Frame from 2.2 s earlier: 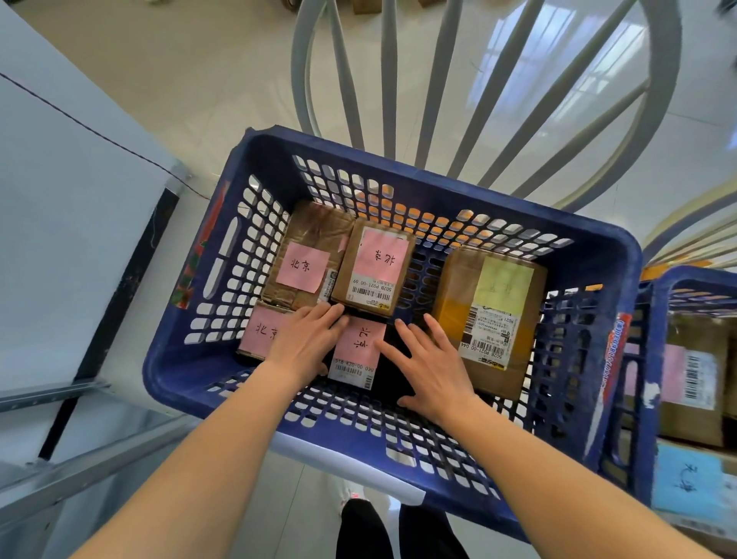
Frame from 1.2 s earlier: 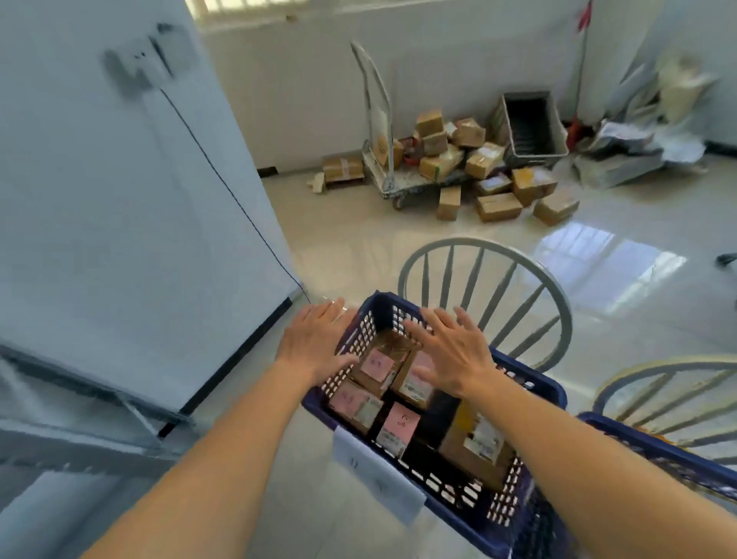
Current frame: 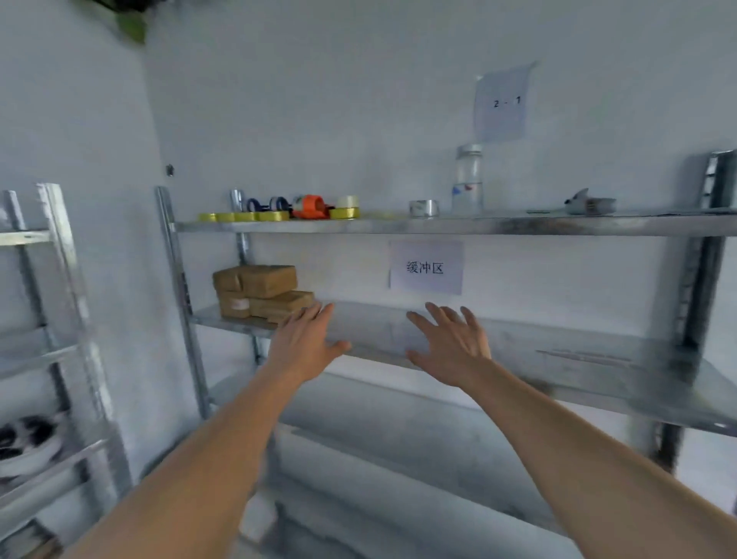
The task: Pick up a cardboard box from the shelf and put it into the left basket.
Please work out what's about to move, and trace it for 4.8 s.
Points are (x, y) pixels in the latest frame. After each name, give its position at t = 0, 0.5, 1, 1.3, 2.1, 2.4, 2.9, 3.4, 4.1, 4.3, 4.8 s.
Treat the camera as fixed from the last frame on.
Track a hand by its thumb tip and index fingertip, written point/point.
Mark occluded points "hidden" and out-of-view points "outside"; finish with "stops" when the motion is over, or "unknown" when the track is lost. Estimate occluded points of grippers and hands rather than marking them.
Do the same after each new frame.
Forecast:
taped cardboard box with pink note and blue-white label: (289, 305) (289, 305) (289, 305) (289, 305) (288, 302) (291, 303) (307, 294) (324, 296) (351, 300) (355, 315) (402, 343)
left hand: (350, 338)/(333, 300) (277, 299)/(261, 275) (277, 293)/(265, 280) (278, 296)/(268, 285) (284, 298)/(279, 293) (287, 298)/(283, 296) (306, 305)/(301, 285) (320, 313)/(317, 286) (340, 299)/(338, 289) (340, 331)/(347, 293) (385, 346)/(391, 326)
right hand: (405, 345)/(408, 307) (316, 299)/(324, 277) (304, 293)/(313, 278) (294, 294)/(304, 284) (294, 297)/(303, 295) (296, 299)/(305, 296) (315, 304)/(326, 280) (326, 311)/(353, 280) (360, 304)/(385, 300) (360, 333)/(390, 299) (411, 358)/(434, 347)

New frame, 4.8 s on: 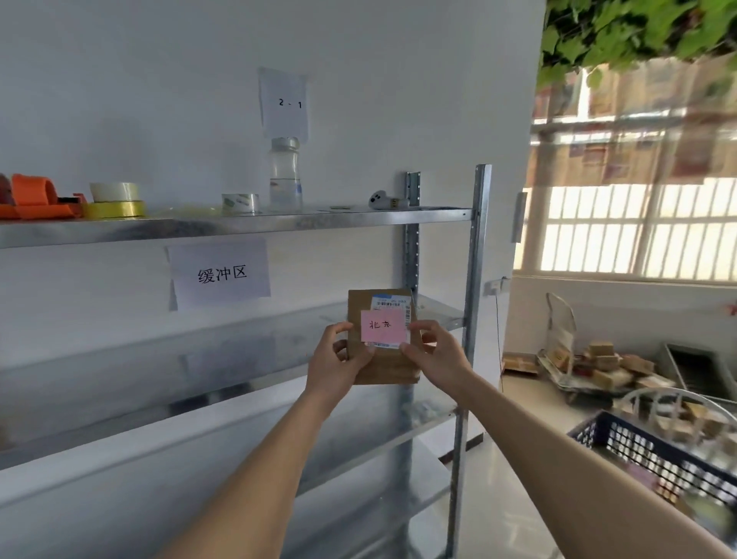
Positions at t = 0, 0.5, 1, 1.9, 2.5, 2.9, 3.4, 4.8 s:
taped cardboard box with pink note and blue-white label: (382, 335) (538, 333) (697, 358) (675, 371) (654, 423) (625, 446) (606, 448) (604, 455)
left hand: (377, 345)/(355, 326) (553, 357)/(536, 316) (716, 377)/(679, 337) (670, 381)/(660, 356) (631, 415)/(637, 399) (601, 427)/(605, 416) (588, 434)/(595, 422) (605, 466)/(623, 459)
right hand: (401, 344)/(410, 327) (568, 352)/(563, 321) (716, 372)/(725, 343) (655, 370)/(686, 359) (637, 412)/(664, 408) (606, 434)/(635, 436) (591, 437)/(619, 435) (623, 477)/(651, 473)

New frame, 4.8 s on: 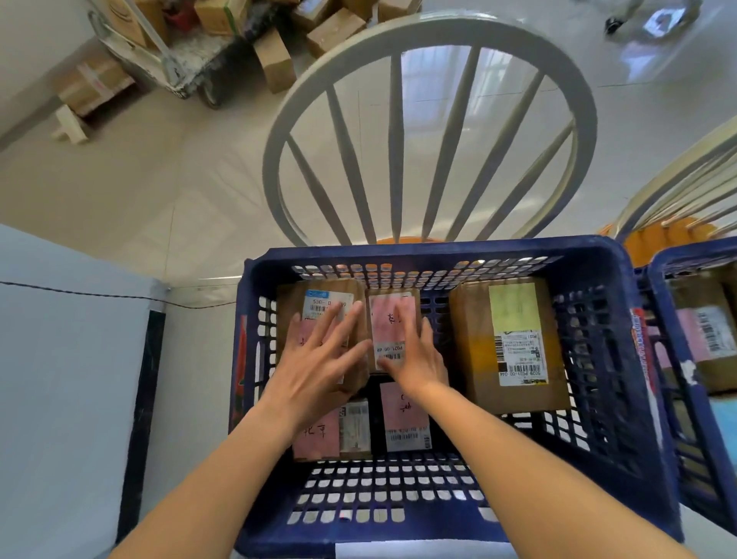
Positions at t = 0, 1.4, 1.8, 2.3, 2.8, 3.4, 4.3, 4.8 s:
left hand: (347, 401)/(363, 343) (357, 406)/(359, 336) (267, 390)/(199, 280) unknown
right hand: (378, 356)/(409, 297) (392, 362)/(408, 306) (366, 353)/(366, 241) unknown

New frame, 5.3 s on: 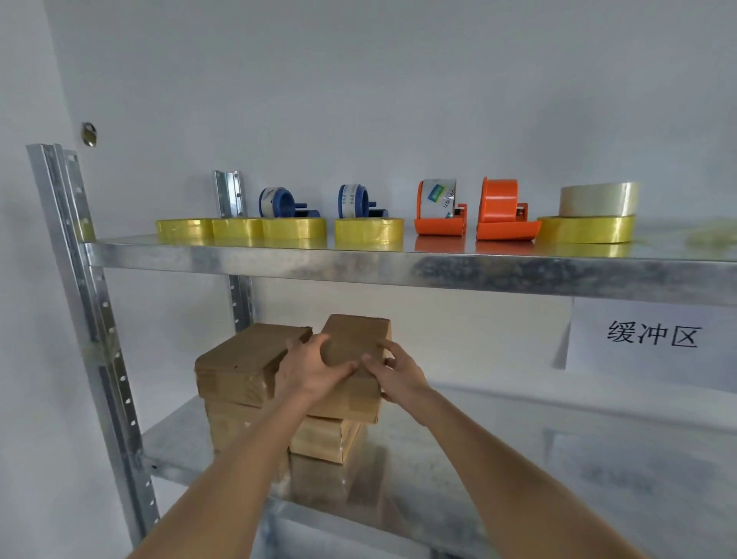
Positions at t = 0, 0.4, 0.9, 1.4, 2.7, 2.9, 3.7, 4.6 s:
cardboard box with yellow note: (349, 367) (433, 368) (636, 448) outside hidden hidden hidden hidden
left hand: (359, 360)/(328, 335) (445, 387)/(403, 330) (660, 469)/(591, 405) outside unknown
right hand: (363, 354)/(375, 340) (454, 380)/(476, 335) (671, 468)/(677, 434) outside unknown

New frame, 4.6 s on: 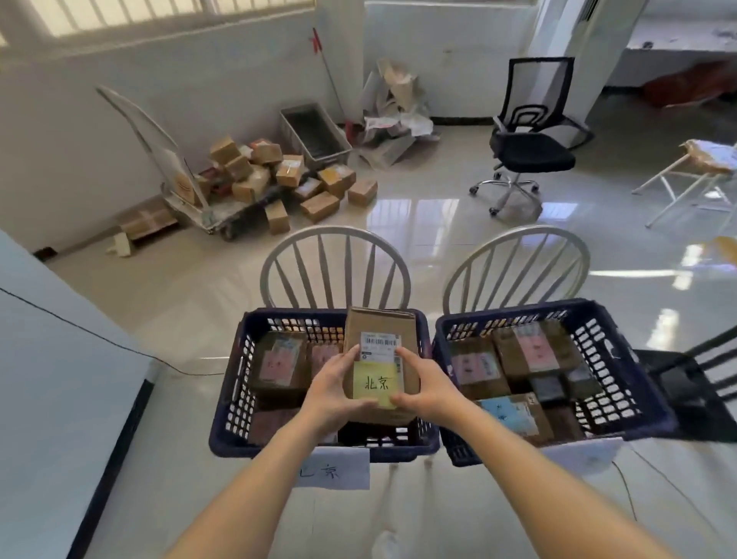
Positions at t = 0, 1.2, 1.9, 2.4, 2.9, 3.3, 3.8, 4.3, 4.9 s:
left hand: (378, 402)/(357, 345) (390, 395)/(377, 346) (390, 391)/(376, 343) (334, 358)/(319, 323) outside unknown
right hand: (391, 397)/(399, 345) (406, 396)/(404, 352) (405, 393)/(404, 351) (354, 353)/(353, 317) outside unknown

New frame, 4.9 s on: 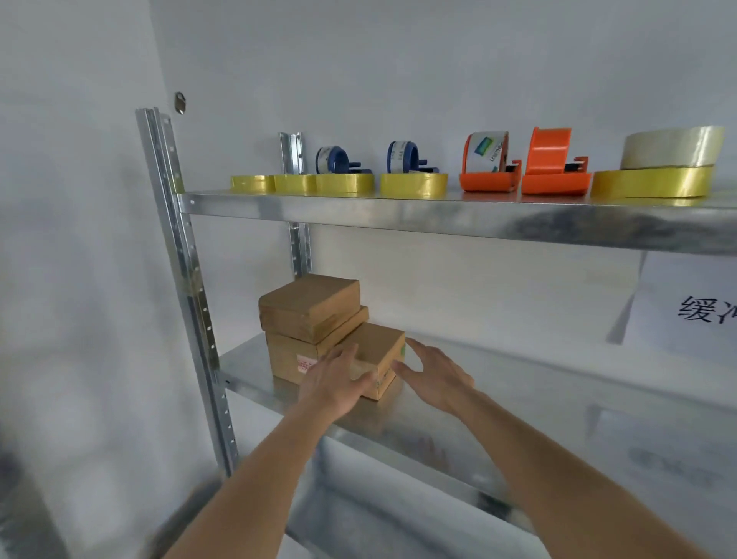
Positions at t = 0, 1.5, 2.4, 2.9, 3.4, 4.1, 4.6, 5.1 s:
small cardboard box with pink note and barcode: (373, 357) (441, 344) outside outside hidden hidden hidden hidden
left hand: (377, 368)/(355, 338) (438, 357)/(419, 331) outside outside unknown
right hand: (393, 356)/(408, 333) (447, 353)/(454, 326) outside outside unknown

